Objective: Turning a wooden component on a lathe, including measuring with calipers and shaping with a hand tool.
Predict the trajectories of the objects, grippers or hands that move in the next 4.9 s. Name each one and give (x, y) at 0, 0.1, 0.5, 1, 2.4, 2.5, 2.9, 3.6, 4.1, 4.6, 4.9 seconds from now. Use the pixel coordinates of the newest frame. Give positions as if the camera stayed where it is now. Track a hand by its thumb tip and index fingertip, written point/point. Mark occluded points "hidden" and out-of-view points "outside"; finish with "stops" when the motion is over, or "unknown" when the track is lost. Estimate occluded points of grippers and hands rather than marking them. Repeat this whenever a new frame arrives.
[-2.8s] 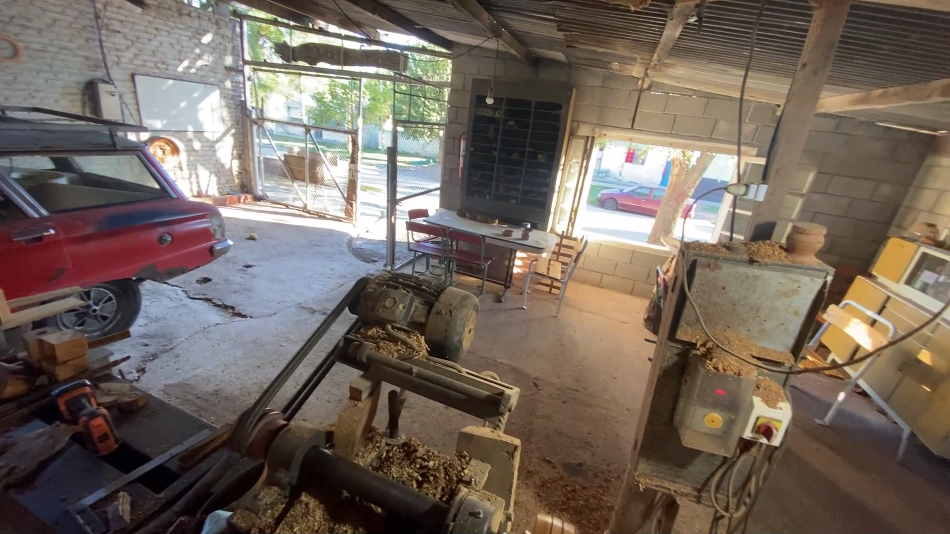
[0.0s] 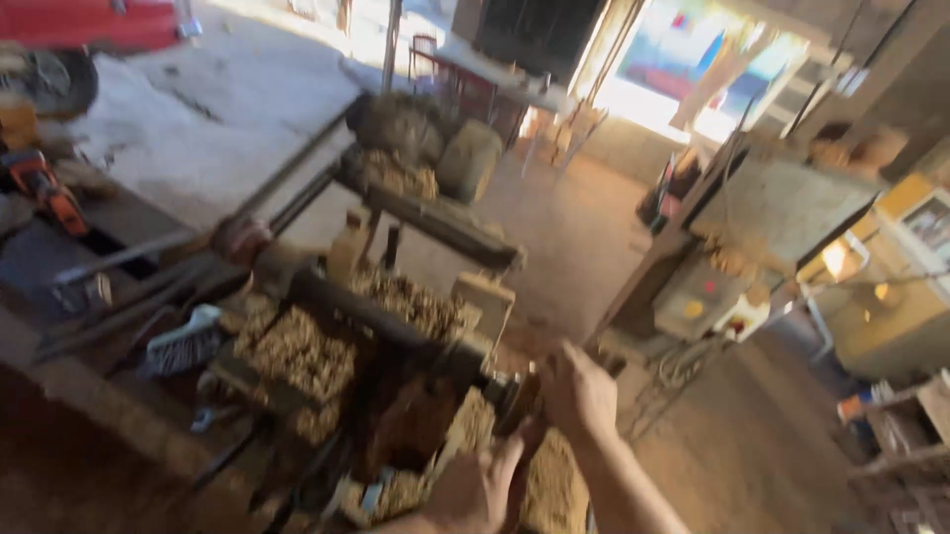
brown sanding cloth strip: (534, 415) (534, 418) (534, 413) (537, 412) (529, 417) (529, 417) (540, 419) (527, 414) (561, 462) (541, 486) (537, 476)
right hand: (543, 364)/(554, 371) (538, 355)/(550, 367) (543, 346)/(545, 357) (543, 344)/(553, 356) (533, 341)/(540, 355) (538, 344)/(544, 357) (549, 353)/(557, 363) (531, 343)/(538, 354) (586, 441)/(585, 435) (558, 486)/(553, 498) (545, 467)/(542, 461)

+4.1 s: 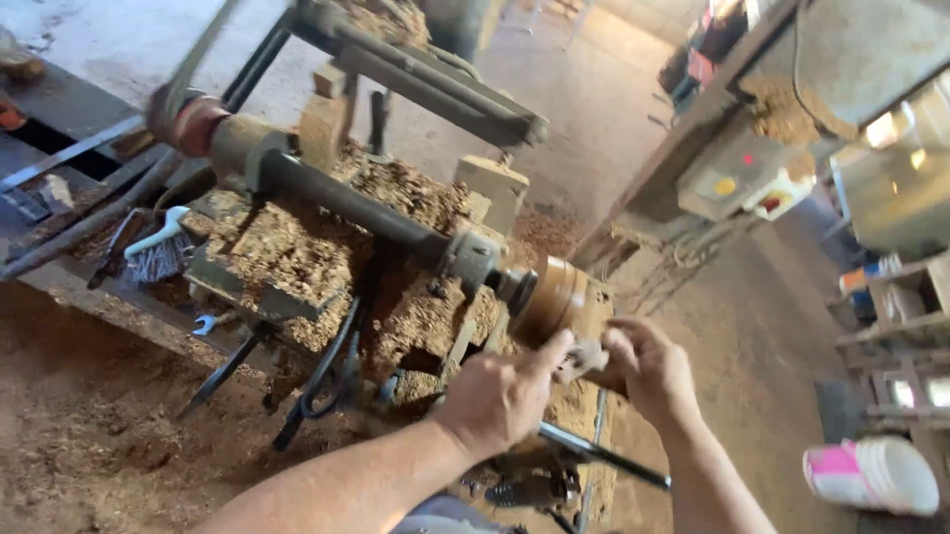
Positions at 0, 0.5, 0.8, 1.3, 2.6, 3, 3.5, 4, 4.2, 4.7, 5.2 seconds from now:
brown sanding cloth strip: (585, 357) (561, 380) (556, 369) (551, 370) (556, 362) (555, 363) (554, 363) (558, 357) (558, 360) (599, 408) (632, 500)
left hand: (550, 372)/(571, 338) (548, 390)/(548, 389) (556, 395)/(540, 397) (551, 398)/(535, 393) (549, 385)/(547, 385) (543, 388)/(541, 389) (538, 387)/(539, 387) (544, 385)/(536, 394) (545, 388)/(540, 399) (583, 435)/(582, 422) outside/(637, 504)
right hand: (612, 333)/(609, 326) (579, 379)/(573, 389) (565, 360)/(560, 353) (565, 359)/(562, 354) (560, 352)/(572, 364) (565, 354)/(572, 361) (561, 348)/(573, 367) (568, 346)/(565, 350) (566, 343)/(563, 356) (628, 402)/(629, 390) (649, 482)/(643, 482)

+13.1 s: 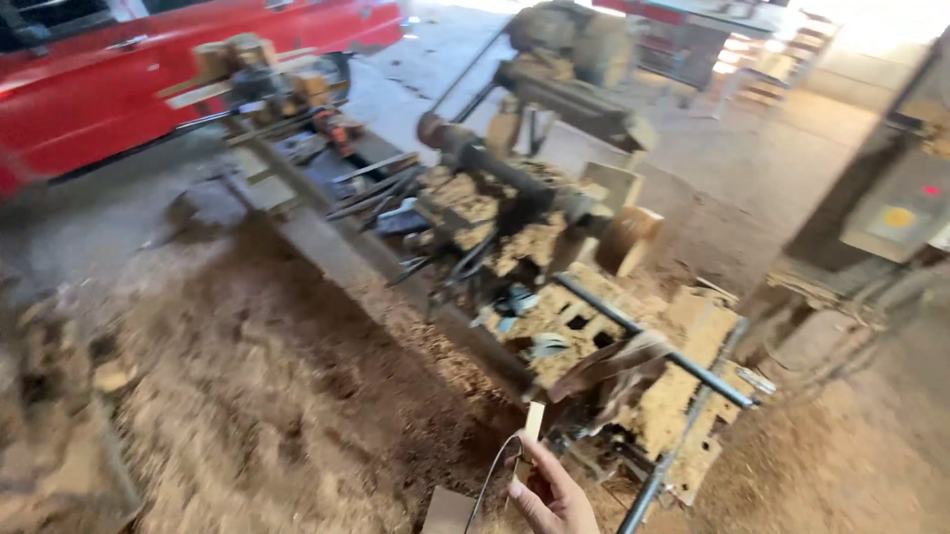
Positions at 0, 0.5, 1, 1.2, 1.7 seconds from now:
wire with two wooden handles: (490, 475) (479, 380) (553, 269) (591, 244) (629, 230)
right hand: (512, 484)/(522, 436) (525, 380)/(525, 371) (624, 228)/(620, 221) (656, 204)/(650, 194) (655, 222)/(653, 211)

